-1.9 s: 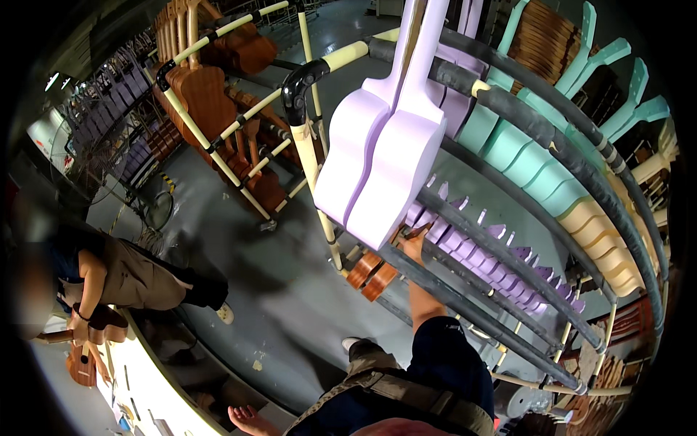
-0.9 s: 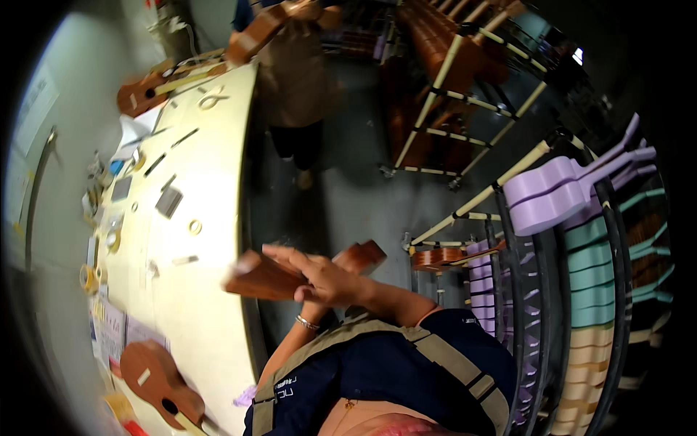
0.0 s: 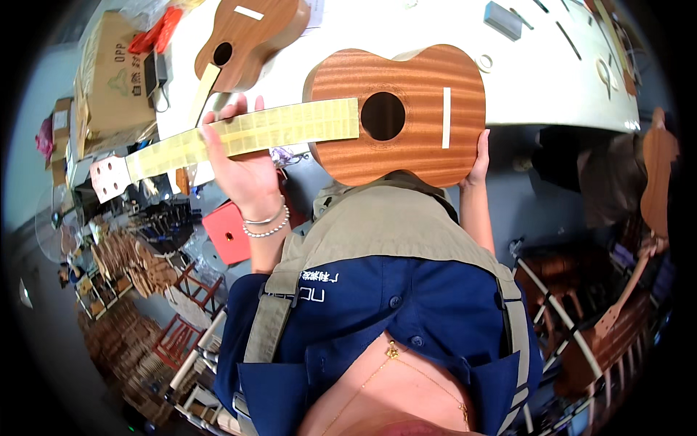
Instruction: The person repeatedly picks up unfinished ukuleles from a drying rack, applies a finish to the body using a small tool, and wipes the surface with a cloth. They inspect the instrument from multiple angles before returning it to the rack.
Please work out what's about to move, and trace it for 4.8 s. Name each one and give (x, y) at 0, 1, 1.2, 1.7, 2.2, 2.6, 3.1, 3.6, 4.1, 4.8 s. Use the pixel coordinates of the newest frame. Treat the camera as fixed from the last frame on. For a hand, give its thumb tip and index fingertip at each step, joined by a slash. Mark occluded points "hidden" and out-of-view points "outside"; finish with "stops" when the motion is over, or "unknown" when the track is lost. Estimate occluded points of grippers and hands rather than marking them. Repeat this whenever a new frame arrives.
brown wooden ukulele with taped fretboard: (359, 120) (329, 139) (328, 151) (318, 158) (321, 153) (322, 152) (321, 154) (325, 152) (322, 150) (326, 145)
thin flat metal blade tool: hidden hidden hidden (444, 66) (389, 42) (349, 97) (347, 106) (378, 108) (343, 106) (416, 46)
left hand: (205, 129)/(218, 115) (207, 154)/(219, 129) (206, 154)/(217, 131) (183, 158)/(204, 132) (211, 132)/(217, 119) (219, 122)/(221, 111) (219, 121)/(221, 108) (218, 120)/(224, 107) (222, 114)/(225, 102) (215, 119)/(222, 106)
right hand: (487, 132)/(462, 118) (462, 88)/(439, 96) (458, 94)/(434, 109) (441, 74)/(447, 79) (384, 49)/(381, 47) (323, 116)/(317, 102) (322, 118)/(326, 107) (356, 118)/(354, 107) (318, 117)/(323, 103) (411, 45)/(412, 36)

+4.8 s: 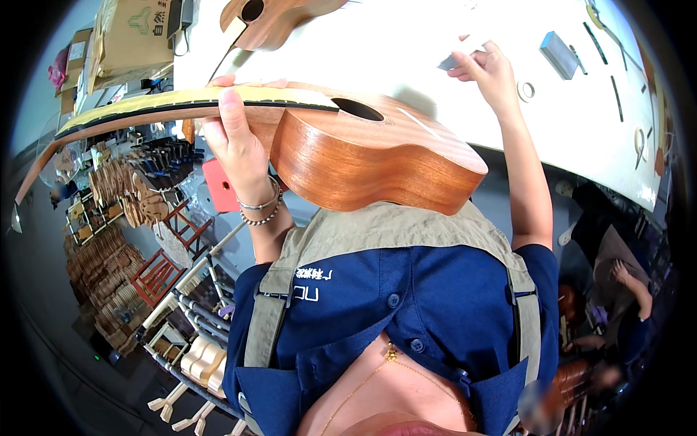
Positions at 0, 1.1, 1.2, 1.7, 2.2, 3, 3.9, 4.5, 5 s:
brown wooden ukulele with taped fretboard: (335, 142) (320, 83) (317, 86) (298, 119) (304, 119) (311, 132) (303, 126) (302, 123) (307, 132)
left hand: (223, 94)/(235, 76) (189, 162)/(183, 102) (186, 162)/(182, 108) (187, 182)/(188, 156) (190, 182)/(190, 160) (266, 150)/(281, 135) (228, 163)/(236, 146) (215, 179)/(223, 157) (207, 173)/(213, 153)
right hand: (457, 51)/(460, 41) (438, 112)/(443, 89) (437, 113)/(443, 89) (423, 122)/(435, 66) (419, 127)/(431, 67) (375, 179)/(372, 87) (404, 143)/(398, 101) (412, 140)/(412, 97) (453, 123)/(422, 89)

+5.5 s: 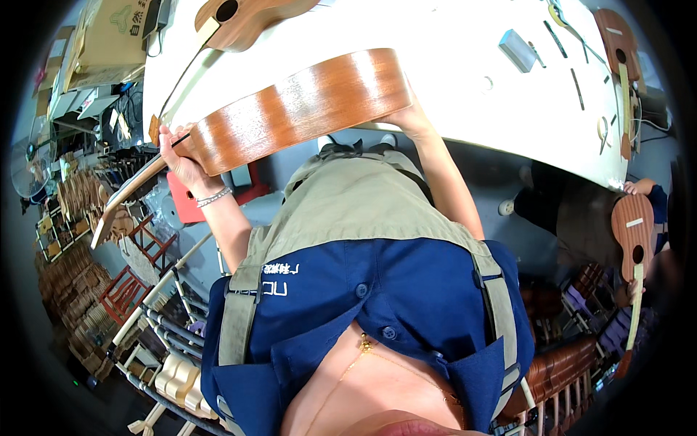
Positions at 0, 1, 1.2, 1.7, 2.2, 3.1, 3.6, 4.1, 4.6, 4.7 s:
brown wooden ukulele with taped fretboard: (278, 114) (286, 93) (298, 76) (305, 60) (293, 80) (295, 92) (295, 102) (334, 100) (338, 79) (332, 78)
left hand: (163, 138)/(165, 128) (192, 91)/(169, 58) (248, 59)/(228, 5) (219, 41)/(235, 4) (176, 104)/(190, 89) (185, 101)/(199, 79) (195, 120)/(209, 87) (261, 107)/(269, 76) (220, 87)/(232, 53) (212, 92)/(232, 56)
right hand: (370, 122)/(385, 61) (394, 115)/(420, 45) (390, 113)/(413, 40) (409, 82)/(438, 42) (437, 105)/(403, 82) (445, 115)/(409, 102) (425, 130)/(429, 105) (446, 134)/(446, 107) (475, 104)/(452, 92) (468, 106)/(442, 96)

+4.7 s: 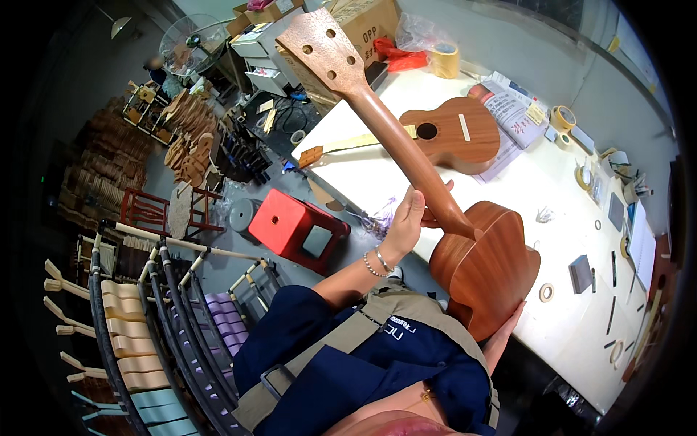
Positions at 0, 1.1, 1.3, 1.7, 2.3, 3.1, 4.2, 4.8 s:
brown wooden ukulele with taped fretboard: (463, 234) (472, 246) (479, 241) (502, 231) (465, 220) (439, 124) (449, 141) (449, 141)
brown wooden ukulele with taped fretboard: hidden hidden hidden hidden hidden hidden (328, 412) (348, 413)
left hand: (417, 190)/(434, 177) (428, 185)/(453, 175) (465, 192)/(469, 179) (519, 197)/(520, 177) (387, 171)/(393, 174) (372, 135)/(386, 146) (400, 323)/(396, 324) (370, 356)/(384, 363)
right hand: (526, 303)/(512, 288) (510, 299)/(484, 293) (509, 298)/(481, 295) (517, 292)/(485, 287) (537, 261)/(530, 247) (518, 138)/(514, 137) (295, 425)/(284, 426) (357, 401)/(356, 412)

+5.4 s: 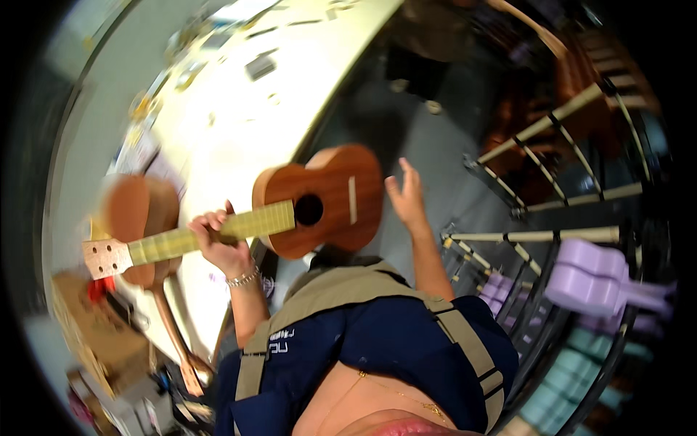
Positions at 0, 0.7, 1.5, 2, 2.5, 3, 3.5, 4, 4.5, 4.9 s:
brown wooden ukulele with taped fretboard: (296, 211) (237, 224) (236, 219) (238, 232) (255, 256) (238, 238) (224, 225) stops
thin flat metal blade tool: hidden hidden hidden hidden hidden (260, 121) (209, 149) (215, 178) (217, 180) (227, 171)
left hand: (193, 227)/(210, 227) (185, 276)/(185, 266) (201, 299)/(196, 289) (197, 320)/(190, 303) (189, 316)/(188, 310) (171, 296)/(164, 289) (170, 261)/(154, 268) stops
right hand: (386, 180)/(403, 160) (314, 134)/(295, 152) (287, 118)/(271, 145) (269, 134)/(267, 154) (280, 147)/(286, 172) (254, 119)/(261, 113) (210, 152)/(208, 157) (215, 203)/(202, 200) (221, 201)/(208, 199) (233, 186)/(221, 185)

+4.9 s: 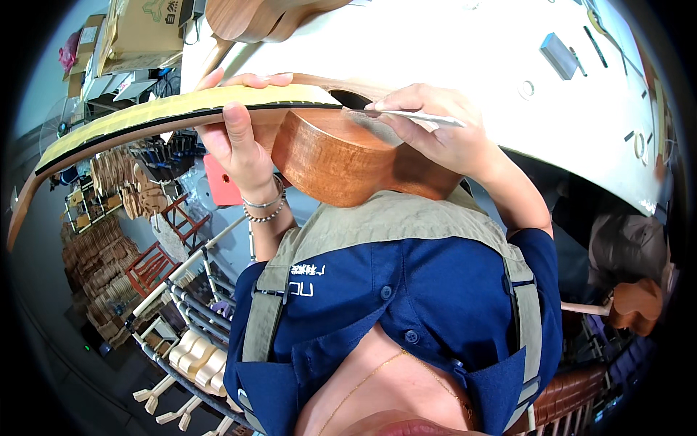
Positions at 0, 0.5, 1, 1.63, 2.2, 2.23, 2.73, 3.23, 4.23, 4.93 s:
brown wooden ukulele with taped fretboard: (325, 136) (323, 139) (323, 134) (322, 120) (320, 87) (322, 90) (306, 93) (314, 107) (305, 145) (325, 115)
thin flat metal blade tool: (405, 116) (377, 112) (404, 114) (467, 57) hidden hidden hidden hidden hidden hidden
left hand: (229, 106)/(218, 69) (233, 104)/(221, 66) (228, 105)/(216, 67) (190, 207)/(174, 121) (213, 140)/(203, 101) (221, 136)/(205, 101) (194, 143)/(178, 124) (207, 155)/(215, 144) (278, 152)/(289, 140) (228, 141)/(237, 128)
right hand: (389, 119)/(381, 105) (345, 116)/(345, 103) (396, 112)/(391, 99) (464, 63)/(445, 76) (434, 108)/(440, 85) (434, 109)/(440, 86) (427, 113)/(433, 90) (423, 122)/(436, 63) (373, 170)/(362, 91) (391, 132)/(416, 55)

